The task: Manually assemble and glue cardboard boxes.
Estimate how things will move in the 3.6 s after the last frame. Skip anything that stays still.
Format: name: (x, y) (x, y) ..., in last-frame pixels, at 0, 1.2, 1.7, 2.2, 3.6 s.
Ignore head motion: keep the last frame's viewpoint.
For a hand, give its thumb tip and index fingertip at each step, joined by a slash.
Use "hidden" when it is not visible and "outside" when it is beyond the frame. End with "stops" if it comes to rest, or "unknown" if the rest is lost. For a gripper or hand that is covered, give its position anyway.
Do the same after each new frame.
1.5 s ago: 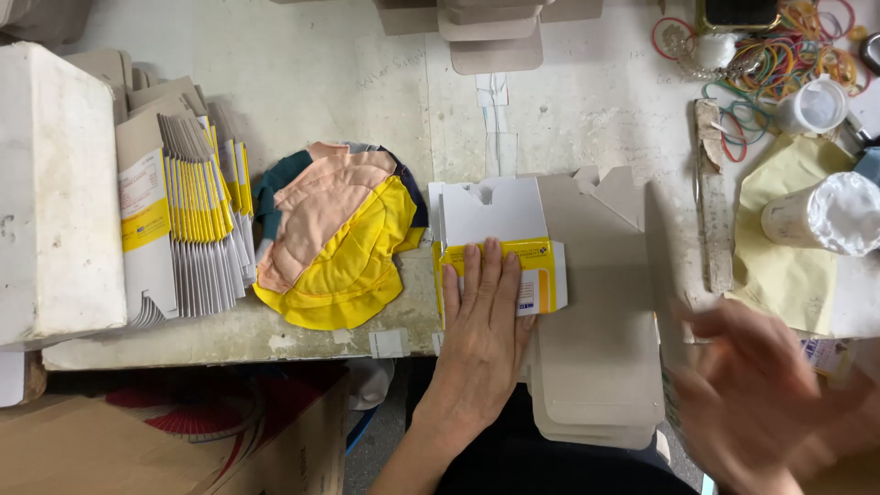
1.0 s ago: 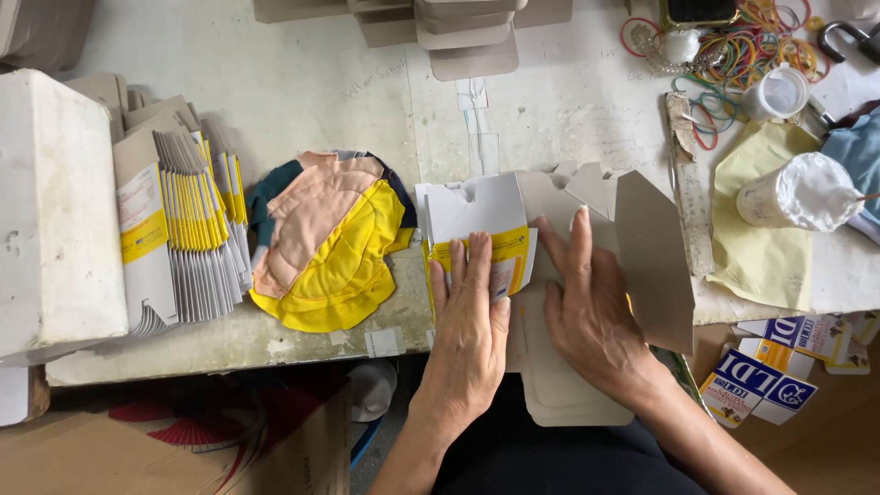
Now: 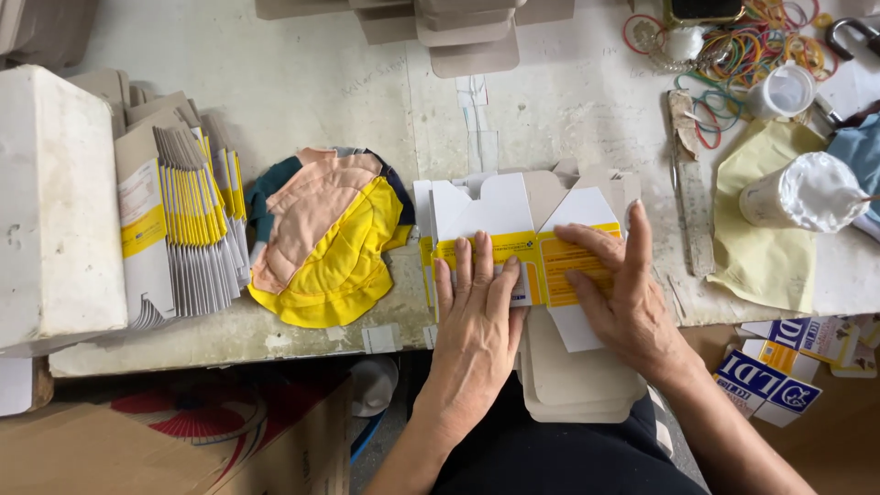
yellow and white cardboard box blank: (539, 275) (541, 269) (525, 271) (517, 270) (516, 271)
left hand: (522, 310)/(508, 259) (548, 316)/(538, 267) unknown
right hand: (575, 273)/(640, 209) (560, 273)/(608, 209) (552, 267)/(596, 207) (549, 268)/(588, 211) (545, 269)/(588, 211)

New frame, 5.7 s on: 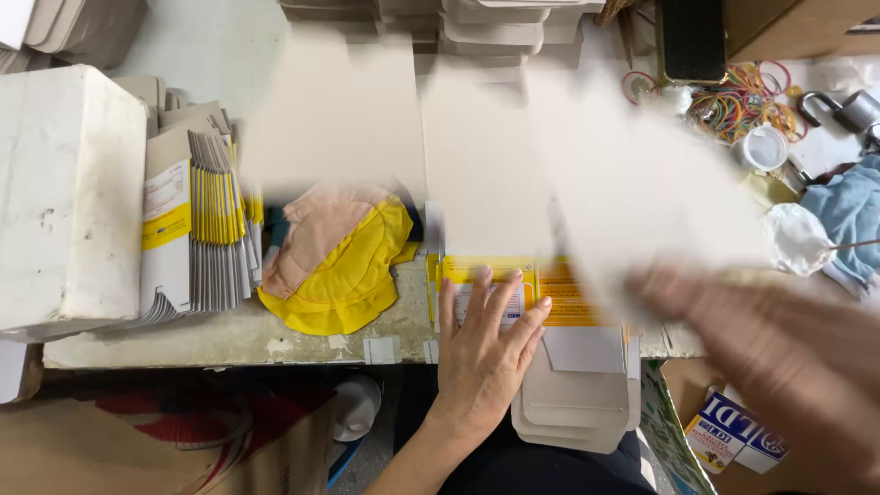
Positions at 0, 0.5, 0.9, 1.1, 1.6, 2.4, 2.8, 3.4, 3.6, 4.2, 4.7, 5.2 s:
yellow and white cardboard box blank: (542, 305) (482, 217) (482, 217) hidden hidden hidden hidden hidden hidden hidden hidden hidden
yellow and white cardboard box blank: (516, 165) (522, 294) (529, 296) (554, 303) (550, 302) (562, 308) (571, 312) (573, 317) (565, 311) (569, 307) stops
left hand: (541, 333)/(540, 305) (510, 336)/(505, 337) (447, 370)/(427, 301) (481, 337)/(472, 275) (504, 332)/(495, 277) (512, 331)/(512, 279) (522, 349)/(522, 294) (528, 345)/(516, 290) stops
right hand: (740, 420)/(689, 332) (552, 338)/(560, 274) (548, 337)/(567, 273) (549, 339)/(583, 268) (545, 349)/(575, 274) (587, 339)/(597, 267) (839, 315)/(807, 265) (586, 312)/(564, 281) (586, 315)/(555, 281) (599, 326)/(554, 290) (608, 331)/(557, 292) (742, 341)/(821, 259)

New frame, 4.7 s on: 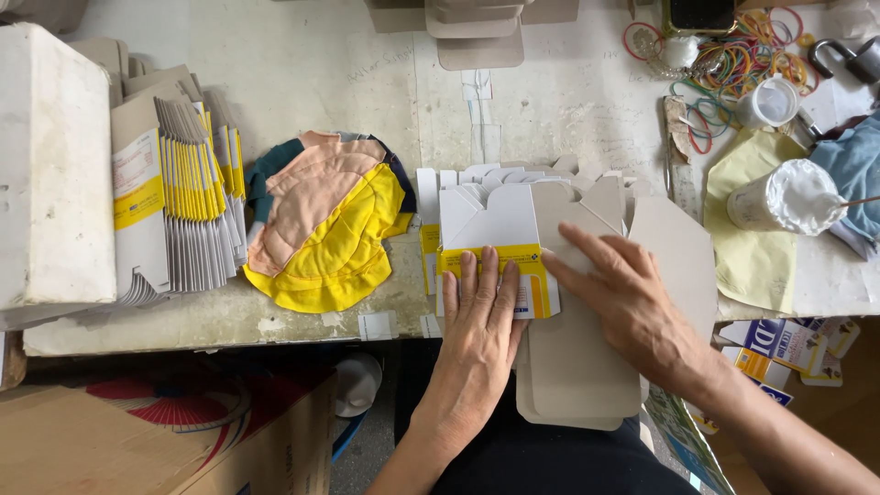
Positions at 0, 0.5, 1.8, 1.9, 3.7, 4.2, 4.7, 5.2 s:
yellow and white cardboard box blank: (564, 282) (570, 279) (548, 284) (547, 278) (546, 288) (538, 285) (541, 288) (484, 187)
yellow and white cardboard box blank: hidden hidden hidden hidden outside outside (508, 72) (541, 283)
yellow, peach and teal patchwork cloth: (327, 221) (327, 221) (320, 218) (333, 223) (318, 240) stops
left hand: (525, 321)/(508, 264) (527, 322)/(506, 264) (352, 232)/(342, 180) (358, 237)/(354, 183) (555, 317)/(552, 268) (552, 315)/(545, 265) (551, 314)/(545, 266) (524, 322)/(516, 308)
right hand: (605, 302)/(550, 264) (745, 307)/(831, 217) (562, 292)/(580, 224) (563, 292)/(586, 222) outside outside unknown

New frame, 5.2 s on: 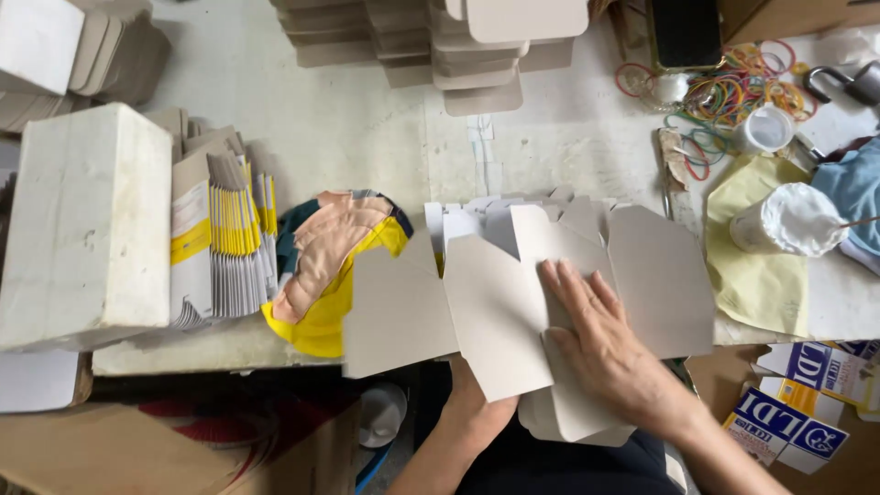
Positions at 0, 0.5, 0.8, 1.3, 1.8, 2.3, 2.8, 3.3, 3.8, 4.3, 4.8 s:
yellow and white cardboard box blank: (536, 302) (553, 294) (557, 299) (553, 297) (567, 304) (586, 314) (576, 302) (576, 307) (574, 303) (580, 305) (553, 303)
left hand: (530, 342)/(522, 329) (477, 341)/(437, 286) (522, 332)/(504, 272) (525, 340)/(504, 275) (526, 338)/(511, 282) (540, 351)/(525, 290) (544, 342)/(527, 284) (546, 344)/(527, 285) (545, 344)/(526, 284) (547, 342)/(522, 286) (539, 339)/(520, 283)
right hand: (561, 336)/(569, 260) (545, 331)/(568, 258) (574, 326)/(613, 237) (548, 338)/(580, 250) (635, 323)/(647, 251) (841, 281)/(814, 230) (587, 307)/(568, 282) (591, 299)/(568, 275) (603, 331)/(568, 311) (750, 324)/(806, 253) (578, 314)/(614, 240)

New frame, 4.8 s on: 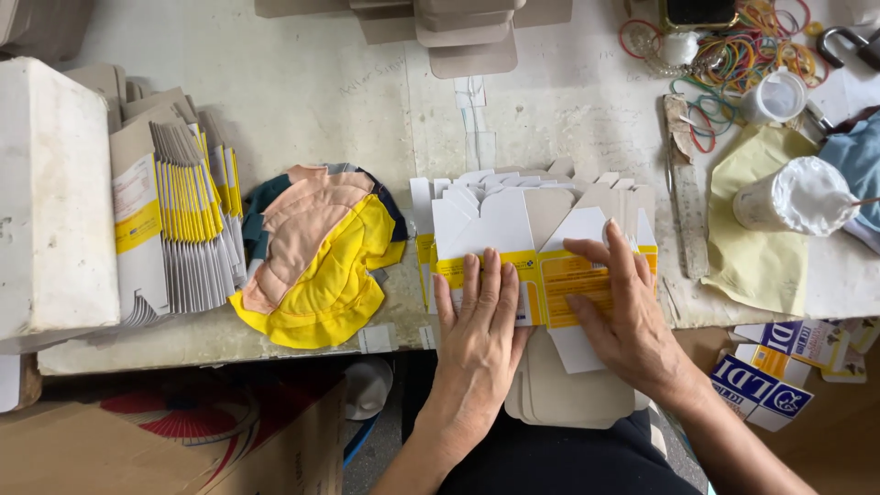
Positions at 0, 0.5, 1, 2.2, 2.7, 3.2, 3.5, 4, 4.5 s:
yellow, peach and teal patchwork cloth: (319, 254) (319, 254) (319, 254) (319, 254) (317, 249) (461, 273) (476, 330) (477, 374) (303, 268)
left hand: (528, 326)/(507, 268) (532, 327)/(510, 264) (529, 326)/(510, 266) (531, 324)/(511, 264) (363, 260)/(344, 223) (521, 287)/(522, 246) (536, 352)/(530, 321) (531, 372)/(528, 342) (499, 320)/(518, 273)
right hand: (571, 301)/(616, 223) (564, 290)/(583, 231) (562, 291)/(574, 230) (560, 289)/(566, 233) (556, 291)/(575, 228) (555, 288)/(590, 223) (561, 283)/(577, 228) (563, 288)/(572, 233) (557, 288)/(569, 226)

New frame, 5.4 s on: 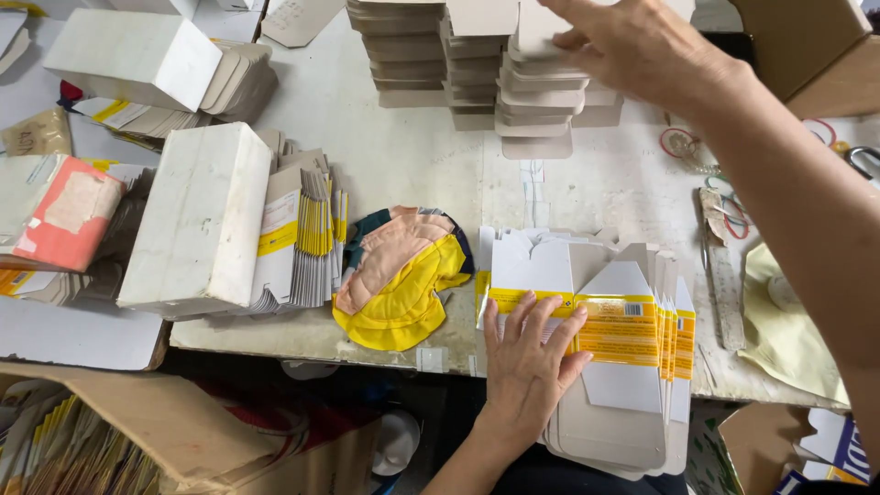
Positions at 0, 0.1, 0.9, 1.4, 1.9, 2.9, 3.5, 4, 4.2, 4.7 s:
yellow and white cardboard box blank: (577, 333) (577, 328) (520, 237) hidden hidden hidden hidden hidden hidden hidden
yellow and white cardboard box blank: (529, 16) (542, 19) (554, 309) (584, 318) (585, 317) (588, 321) stops
left hand: (588, 358)/(580, 309) (586, 360)/(580, 311) (537, 360)/(535, 347) (529, 346)/(532, 289) (528, 346)/(534, 295) (542, 346)/(536, 302) (548, 347)/(539, 303) (549, 351)/(542, 304) stops
right hand: (570, 48)/(563, 6) (593, 27)/(608, 20) (579, 360)/(605, 292) (573, 362)/(616, 286) (576, 369)/(607, 282) (607, 322)/(571, 292) (618, 331)/(569, 299) (622, 331)/(572, 300) (628, 349)/(587, 323) (631, 350)/(634, 283)

